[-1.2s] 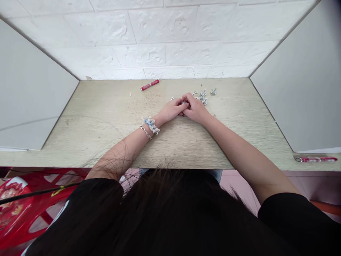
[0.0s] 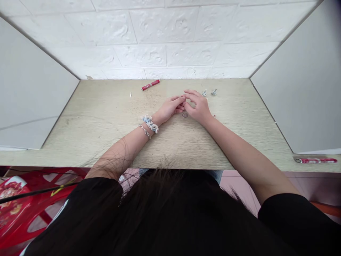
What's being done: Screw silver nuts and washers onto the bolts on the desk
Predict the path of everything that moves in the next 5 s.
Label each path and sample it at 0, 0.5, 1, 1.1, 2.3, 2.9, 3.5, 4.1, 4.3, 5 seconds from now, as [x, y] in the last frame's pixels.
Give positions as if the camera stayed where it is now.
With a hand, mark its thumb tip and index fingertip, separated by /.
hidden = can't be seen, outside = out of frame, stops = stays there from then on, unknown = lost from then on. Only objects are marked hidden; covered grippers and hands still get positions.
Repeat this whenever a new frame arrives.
left hand: [185, 97]/[186, 102] [185, 96]/[185, 101] [184, 94]/[184, 101] [184, 94]/[184, 100] [188, 101]/[189, 105] [188, 103]/[189, 107] [189, 104]/[187, 107] [189, 104]/[188, 108] [189, 104]/[188, 108] [188, 97]/[187, 104]
right hand: [184, 103]/[179, 99] [182, 106]/[177, 97] [184, 103]/[181, 101] [183, 103]/[181, 102] [183, 107]/[180, 104] [184, 110]/[182, 105] [183, 110]/[180, 104] [183, 110]/[181, 105] [183, 110]/[182, 104] [182, 103]/[180, 103]

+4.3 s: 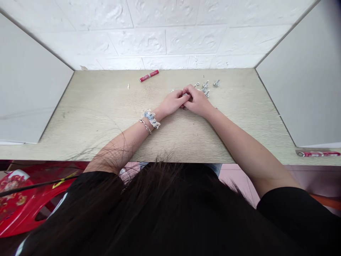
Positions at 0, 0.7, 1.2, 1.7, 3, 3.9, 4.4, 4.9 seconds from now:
silver bolt with washer and nut: hidden hidden [182, 91] [188, 92] [188, 93] [189, 95] stops
left hand: [189, 96]/[189, 100] [189, 88]/[187, 96] [184, 84]/[184, 91] [189, 89]/[188, 94] [187, 91]/[187, 96] [190, 95]/[190, 99] stops
right hand: [183, 103]/[182, 97] [182, 95]/[180, 96] [184, 92]/[183, 93] [183, 93]/[178, 92] [182, 94]/[182, 93] [183, 100]/[183, 97] stops

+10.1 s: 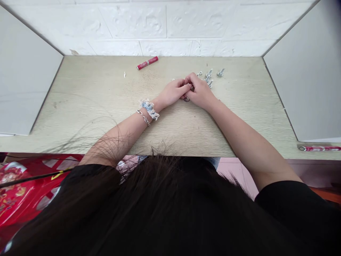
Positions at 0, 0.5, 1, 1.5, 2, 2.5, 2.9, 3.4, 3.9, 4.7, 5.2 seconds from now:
silver bolt with washer and nut: hidden hidden hidden hidden [189, 81] [191, 82] [208, 67] [221, 73] [221, 70] [217, 76] [217, 76]
silver bolt: hidden hidden hidden hidden hidden hidden [174, 79] [174, 79] [174, 79] [174, 78] [167, 77]
left hand: [192, 85]/[190, 90] [193, 86]/[190, 90] [193, 86]/[190, 90] [193, 85]/[189, 90] [191, 77]/[188, 85] [193, 78]/[190, 84] [184, 82]/[187, 79] [176, 84]/[169, 76] [175, 84]/[168, 77] [173, 84]/[174, 87] [170, 95]/[168, 88]
right hand: [184, 91]/[183, 86] [183, 91]/[182, 86] [183, 91]/[183, 87] [183, 92]/[183, 86] [181, 83]/[179, 82] [183, 80]/[179, 82] [201, 67]/[202, 70] [217, 75]/[217, 76] [216, 70]/[213, 66] [186, 86]/[183, 91] [181, 97]/[180, 89]

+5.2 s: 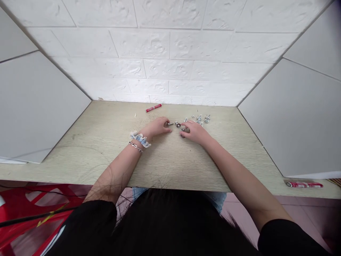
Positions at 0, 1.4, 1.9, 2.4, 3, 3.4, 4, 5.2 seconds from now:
silver bolt: [170, 124] [181, 122] [183, 127] [180, 123] [181, 123] [182, 123] [180, 123] [184, 125]
flat silver washer: [183, 136] [181, 128] [184, 127] [181, 121] [180, 121] [179, 121] [177, 121] [180, 123]
left hand: [171, 131]/[170, 125] [179, 122]/[181, 123] [184, 127]/[186, 130] [185, 124]/[184, 125] [182, 122]/[182, 125] [181, 122]/[182, 121] [180, 123]/[183, 123] [184, 126]/[186, 128]
right hand: [180, 133]/[179, 127] [180, 131]/[181, 129] [181, 123]/[184, 122] [184, 125]/[186, 126] [182, 129]/[182, 131] [184, 129]/[184, 132] [187, 129]/[184, 131] [187, 129]/[183, 129]

